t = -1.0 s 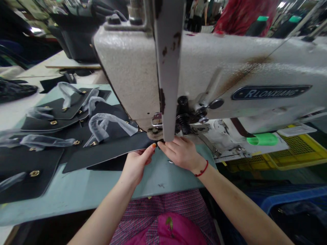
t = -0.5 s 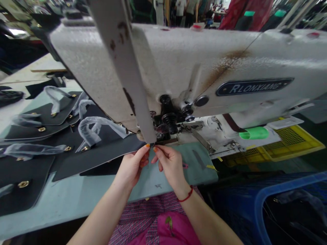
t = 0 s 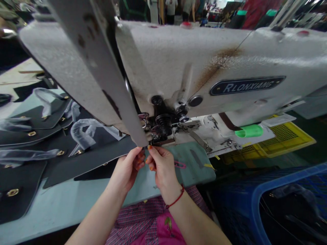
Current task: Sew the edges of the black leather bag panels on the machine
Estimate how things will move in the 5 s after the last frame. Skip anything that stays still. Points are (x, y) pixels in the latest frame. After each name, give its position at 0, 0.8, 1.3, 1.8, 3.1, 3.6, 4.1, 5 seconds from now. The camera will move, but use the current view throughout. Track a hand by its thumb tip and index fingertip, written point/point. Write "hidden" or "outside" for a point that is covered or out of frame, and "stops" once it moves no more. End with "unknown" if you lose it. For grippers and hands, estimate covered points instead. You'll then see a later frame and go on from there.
black leather bag panel with wrapped handle: (92, 159) (94, 157) (94, 158) (93, 155) (111, 184) (119, 190) (119, 190) (151, 197)
left hand: (143, 147)/(140, 153) (146, 148)/(145, 156) (144, 146)/(143, 155) (143, 144)/(143, 150) (144, 143)/(153, 153) (147, 159)/(155, 158) (143, 139)/(148, 133) (146, 142)/(149, 136)
right hand: (149, 146)/(148, 153) (149, 146)/(148, 151) (149, 146)/(148, 152) (148, 145)/(147, 151) (150, 163)/(148, 169) (161, 154)/(158, 155) (139, 150)/(145, 164) (145, 150)/(155, 161)

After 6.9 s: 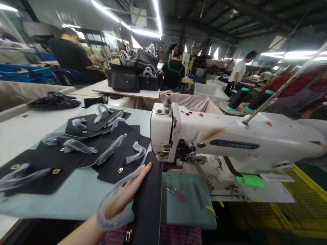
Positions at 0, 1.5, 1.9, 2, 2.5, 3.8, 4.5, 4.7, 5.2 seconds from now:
black leather bag panel with wrapped handle: (147, 201) (113, 161) (151, 137) stops
black leather bag panel with wrapped handle: (125, 160) (125, 160) (125, 160) (126, 157) (122, 203) (129, 187) (120, 192) (124, 193) (123, 198)
left hand: (142, 178)/(148, 166) (129, 143)/(128, 135) (140, 133)/(138, 134) (138, 164)/(137, 159) (126, 181)/(132, 179) unknown

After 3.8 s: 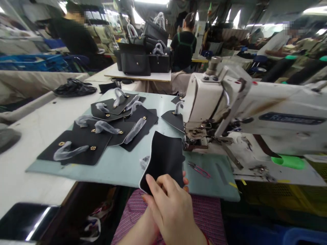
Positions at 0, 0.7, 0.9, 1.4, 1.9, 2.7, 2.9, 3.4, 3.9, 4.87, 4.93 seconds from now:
black leather bag panel with wrapped handle: (165, 162) (158, 165) (158, 167) (159, 171) outside outside (139, 243) outside (156, 240) stops
right hand: (145, 196)/(146, 177) (141, 199)/(139, 182) (144, 200)/(141, 182) (147, 191)/(146, 194) outside (224, 215)/(197, 210) (177, 216)/(166, 202) (180, 211)/(171, 207) (180, 214)/(173, 211) (183, 221)/(175, 214) (183, 220)/(175, 214)

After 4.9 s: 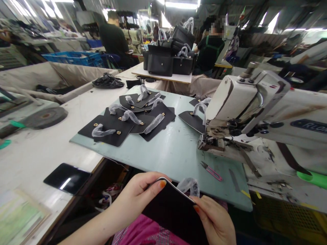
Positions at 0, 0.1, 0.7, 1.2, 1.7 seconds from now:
black leather bag panel with wrapped handle: (175, 212) (174, 213) (166, 181) (170, 164) (177, 147)
left hand: (166, 181)/(171, 187) (166, 181)/(171, 186) (143, 169)/(149, 166) (178, 199)/(185, 196) (179, 162)/(178, 163)
right hand: (196, 207)/(190, 199) (196, 206)/(190, 199) (177, 171)/(173, 178) (183, 180)/(177, 179) (191, 165)/(182, 166)

